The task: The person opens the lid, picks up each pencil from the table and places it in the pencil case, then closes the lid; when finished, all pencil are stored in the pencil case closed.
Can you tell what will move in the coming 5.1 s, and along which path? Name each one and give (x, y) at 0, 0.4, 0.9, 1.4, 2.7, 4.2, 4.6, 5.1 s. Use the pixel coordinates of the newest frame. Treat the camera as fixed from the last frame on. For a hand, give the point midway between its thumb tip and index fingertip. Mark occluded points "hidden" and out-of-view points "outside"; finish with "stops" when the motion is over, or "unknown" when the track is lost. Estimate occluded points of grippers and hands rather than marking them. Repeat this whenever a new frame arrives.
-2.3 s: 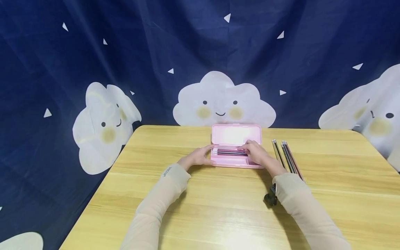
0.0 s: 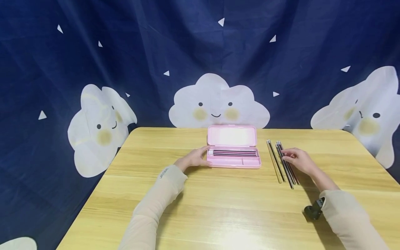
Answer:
red pencil: (289, 163) (290, 163) (291, 163) (292, 162) (257, 145) (232, 153) stops
right hand: (283, 155) (287, 159) (288, 162) (289, 160) (259, 147) (233, 156) (236, 154) (243, 152)

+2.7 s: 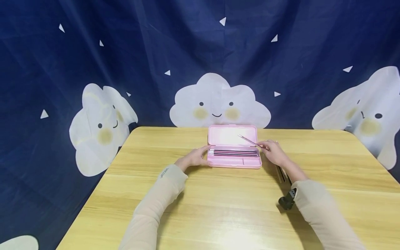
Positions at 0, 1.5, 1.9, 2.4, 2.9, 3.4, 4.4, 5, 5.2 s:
red pencil: (258, 145) (232, 153) (233, 153) (233, 153) (233, 153) (233, 153) hidden hidden hidden
right hand: (260, 147) (233, 156) (236, 154) (244, 152) (253, 152) (262, 154) (284, 158) (287, 161) (288, 160)

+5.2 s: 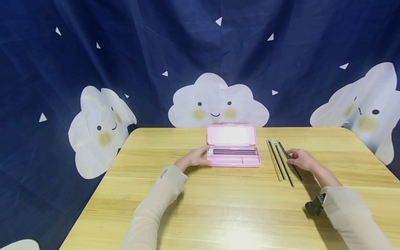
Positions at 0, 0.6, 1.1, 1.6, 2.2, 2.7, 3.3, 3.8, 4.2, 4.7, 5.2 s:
dark pencil: (290, 160) (292, 159) (267, 146) (242, 151) (232, 151) (232, 151) (232, 151) (232, 151) (232, 151) hidden hidden
right hand: (287, 158) (289, 156) (272, 148) (247, 151) (232, 153) (232, 153) (233, 152) (245, 149) (262, 149) (277, 153) (280, 159)

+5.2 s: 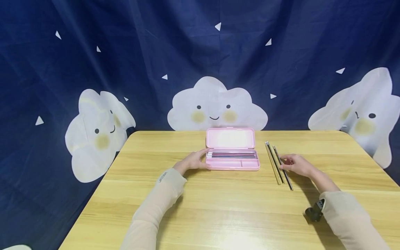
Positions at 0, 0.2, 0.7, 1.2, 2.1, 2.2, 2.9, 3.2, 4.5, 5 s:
dark pencil: (283, 168) (284, 168) (287, 165) (287, 159) (244, 153) (239, 153) (231, 154) stops
right hand: (279, 163) (281, 163) (285, 163) (282, 155) (245, 154) (242, 154) (229, 154) (229, 155) (249, 151) (262, 153)

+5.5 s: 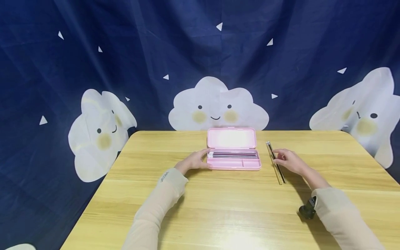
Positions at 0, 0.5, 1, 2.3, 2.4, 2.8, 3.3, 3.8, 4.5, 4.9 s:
black pencil: (277, 162) (277, 162) (279, 161) (258, 151) (256, 152) (239, 153) (233, 154) stops
right hand: (271, 156) (275, 161) (277, 161) (262, 153) (258, 154) (244, 155) (234, 154) (234, 153) (247, 149) (259, 151)

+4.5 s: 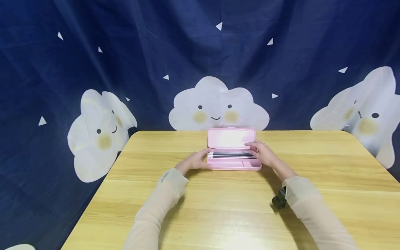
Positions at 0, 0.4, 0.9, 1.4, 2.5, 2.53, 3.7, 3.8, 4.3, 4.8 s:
yellow pencil: (264, 143) (264, 143) (264, 143) (274, 165) (258, 150) (256, 151) (230, 150) stops
right hand: (247, 149) (260, 151) (270, 155) (271, 163) (263, 153) (262, 153) (235, 152) (234, 152) (233, 152) (240, 148)

